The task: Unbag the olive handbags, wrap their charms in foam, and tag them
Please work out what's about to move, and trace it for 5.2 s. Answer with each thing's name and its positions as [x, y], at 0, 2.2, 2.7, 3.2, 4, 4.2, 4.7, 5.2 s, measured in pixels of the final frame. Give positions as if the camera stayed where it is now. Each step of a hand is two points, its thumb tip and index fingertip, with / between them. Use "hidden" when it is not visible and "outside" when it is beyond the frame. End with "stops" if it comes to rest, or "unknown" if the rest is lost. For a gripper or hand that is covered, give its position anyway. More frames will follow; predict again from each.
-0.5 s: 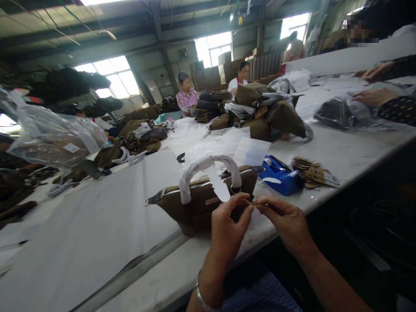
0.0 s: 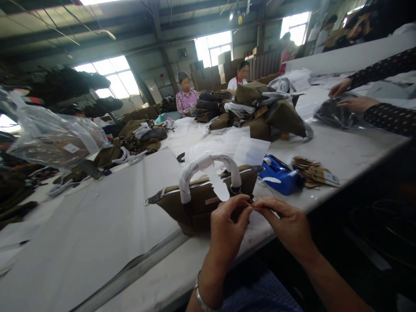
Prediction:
dark flower charm with tassels: [250, 202] hidden hidden hidden [249, 228] [248, 225] stops
white foam sheet: [250, 153] [274, 260] [255, 249] [267, 259] [269, 240] [261, 236] [257, 231] [262, 234]
left hand: [250, 209]/[250, 200] [246, 218]/[242, 206] unknown
right hand: [256, 207]/[254, 206] [261, 203]/[258, 203] [251, 198]/[248, 197] [252, 203]/[248, 196] [257, 203]/[251, 201] [245, 193]/[240, 200] [251, 192]/[245, 197] [244, 206]/[238, 194]

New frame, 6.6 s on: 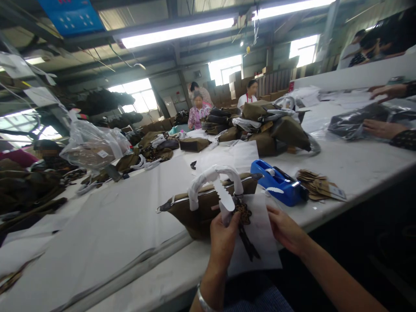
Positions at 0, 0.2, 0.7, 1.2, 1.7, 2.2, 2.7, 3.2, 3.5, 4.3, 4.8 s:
dark flower charm with tassels: [244, 224] [243, 224] [235, 213] hidden hidden hidden hidden hidden hidden hidden hidden
white foam sheet: [255, 234] [252, 239] [243, 226] [239, 218] [235, 216] [234, 215] [237, 226] [236, 228] [236, 226] [235, 223] [235, 227]
left hand: [239, 211]/[240, 207] [239, 211]/[240, 208] [237, 214]/[236, 206] [232, 219]/[231, 205] [224, 215]/[225, 201] [229, 218]/[232, 208] [228, 223]/[232, 213] [239, 218]/[239, 214] [238, 217]/[235, 215] [235, 217]/[230, 214] [237, 217]/[232, 213]
right hand: [259, 207]/[251, 208] [251, 213]/[245, 210] [242, 215]/[243, 214] [238, 209]/[242, 216] [233, 214]/[240, 223] [234, 212]/[240, 222] [236, 206]/[242, 218] [237, 205]/[239, 214] [250, 199]/[248, 206] [285, 174]/[288, 180] [304, 186]/[306, 191]

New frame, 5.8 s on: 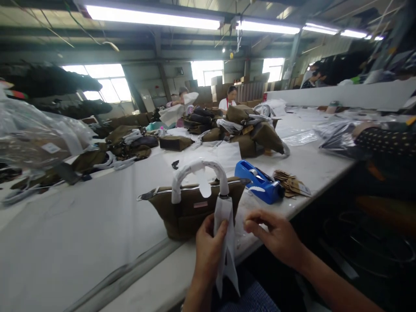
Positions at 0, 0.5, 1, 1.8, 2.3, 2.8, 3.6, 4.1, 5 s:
white foam sheet: [226, 237] [224, 236] [224, 236] [230, 237] [230, 234] [230, 235] [233, 234] [234, 237] [231, 243]
left hand: [228, 221]/[224, 214] [227, 221]/[224, 214] [226, 220]/[226, 214] [231, 220]/[231, 216] [230, 220]/[229, 215] [230, 220]/[228, 214] [234, 219]/[233, 213] [232, 217]/[230, 214] [220, 230]/[226, 228]
right hand: [245, 223]/[245, 228] [227, 205]/[234, 213] [231, 205]/[233, 213] [235, 206]/[232, 205] [242, 206]/[237, 204] [239, 203]/[237, 206] [233, 205]/[227, 205] [243, 238]/[234, 235] [234, 252]/[232, 258]

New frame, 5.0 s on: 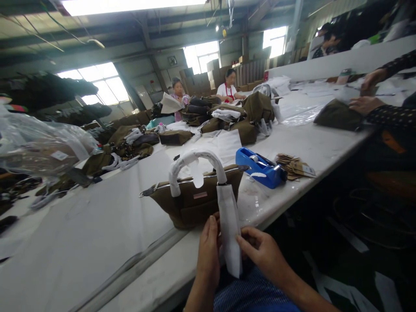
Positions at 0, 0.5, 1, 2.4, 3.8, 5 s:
white foam sheet: [229, 229] [226, 228] [225, 227] [225, 227] [225, 219] [225, 219]
left hand: [219, 218]/[226, 214] [230, 239]/[224, 232] [228, 238]/[224, 232] [230, 243]/[228, 235] [240, 232]/[250, 223] [277, 209]/[289, 204]
right hand: [234, 236]/[233, 241] [268, 168]/[267, 166] unknown

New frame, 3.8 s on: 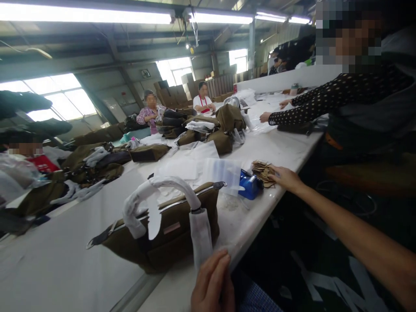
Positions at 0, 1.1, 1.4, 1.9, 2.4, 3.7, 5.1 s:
olive handbag with wrapped handles: [164, 234] [164, 234] [164, 234] [164, 234] [164, 234] [164, 250] [164, 254]
brown hang tag with barcode: hidden [279, 170] [283, 153] [287, 263] outside [178, 262] [157, 276]
left hand: [222, 272]/[231, 259] [259, 229]/[269, 222] [252, 226]/[259, 219] [231, 229]/[238, 220] [173, 287]/[189, 268] [106, 257]/[114, 253] [138, 252]/[145, 247]
right hand: [269, 174]/[267, 168] [266, 163]/[266, 164] [273, 144]/[274, 146] [262, 260]/[268, 268] [193, 295]/[191, 286] [155, 254]/[150, 234] [153, 239]/[157, 236]

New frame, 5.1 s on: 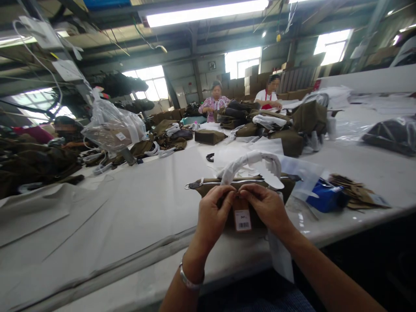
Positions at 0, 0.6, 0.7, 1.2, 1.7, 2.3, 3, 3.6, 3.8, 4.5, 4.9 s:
brown hang tag with barcode: [242, 216] [234, 214] [234, 214] [234, 213] [234, 213] [235, 214] [236, 214] [237, 213] [237, 213] [236, 214] [232, 215]
left hand: [234, 194]/[237, 193] [234, 197]/[236, 194] [233, 197]/[234, 193] [232, 197]/[231, 193] [231, 199]/[230, 195] [231, 199]/[230, 194] [229, 199]/[230, 191] [228, 199]/[228, 192] [228, 199]/[228, 192] [228, 200]/[231, 195] [228, 198]/[228, 193]
right hand: [239, 192]/[238, 192] [239, 194]/[238, 191] [240, 195]/[238, 191] [237, 196]/[235, 194] [237, 197]/[235, 197] [236, 199]/[233, 196] [237, 197]/[234, 198] [239, 195]/[235, 195] [237, 197]/[232, 195] [237, 194]/[234, 195] [234, 198]/[230, 196]

